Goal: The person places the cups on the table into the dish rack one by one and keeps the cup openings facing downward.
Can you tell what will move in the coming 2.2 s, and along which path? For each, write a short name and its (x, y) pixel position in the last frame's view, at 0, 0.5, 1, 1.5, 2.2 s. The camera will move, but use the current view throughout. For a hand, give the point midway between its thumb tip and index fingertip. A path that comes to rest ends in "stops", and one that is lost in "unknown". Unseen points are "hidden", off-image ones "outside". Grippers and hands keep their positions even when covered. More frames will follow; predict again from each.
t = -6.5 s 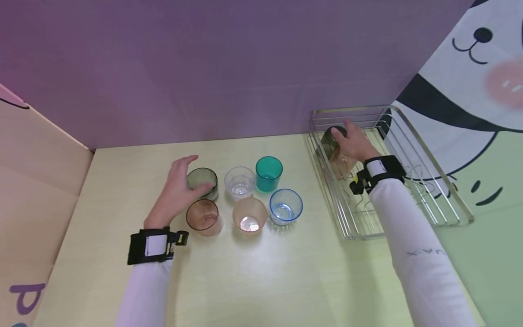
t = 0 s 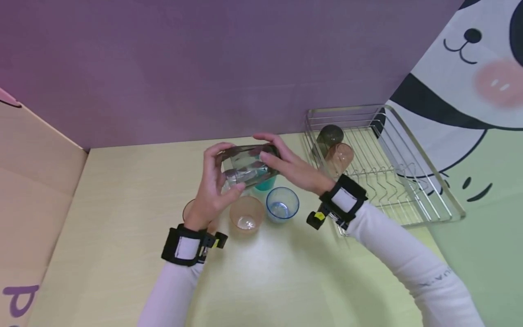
smoky grey tall glass: (249, 165) (253, 163) (263, 155) (286, 132) (315, 112)
left hand: (238, 165) (238, 164) (230, 162) (222, 162) (215, 163)
right hand: (258, 144) (257, 149) (267, 140) (294, 120) (323, 102)

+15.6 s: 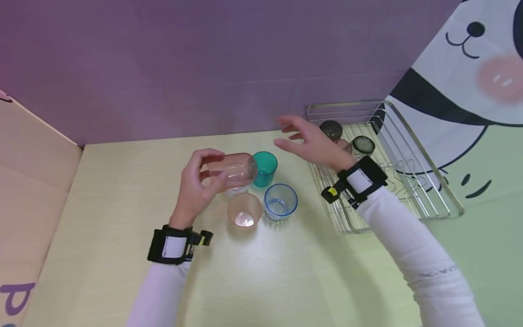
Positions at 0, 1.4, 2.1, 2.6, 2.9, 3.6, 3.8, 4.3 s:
pink translucent tall cup: (232, 171) (239, 167) (239, 168) (238, 168) (238, 167) (269, 143) (279, 132) (302, 117)
right hand: (279, 132) (245, 153) (244, 156) (244, 157) (244, 156) (275, 134) (286, 125) (308, 109)

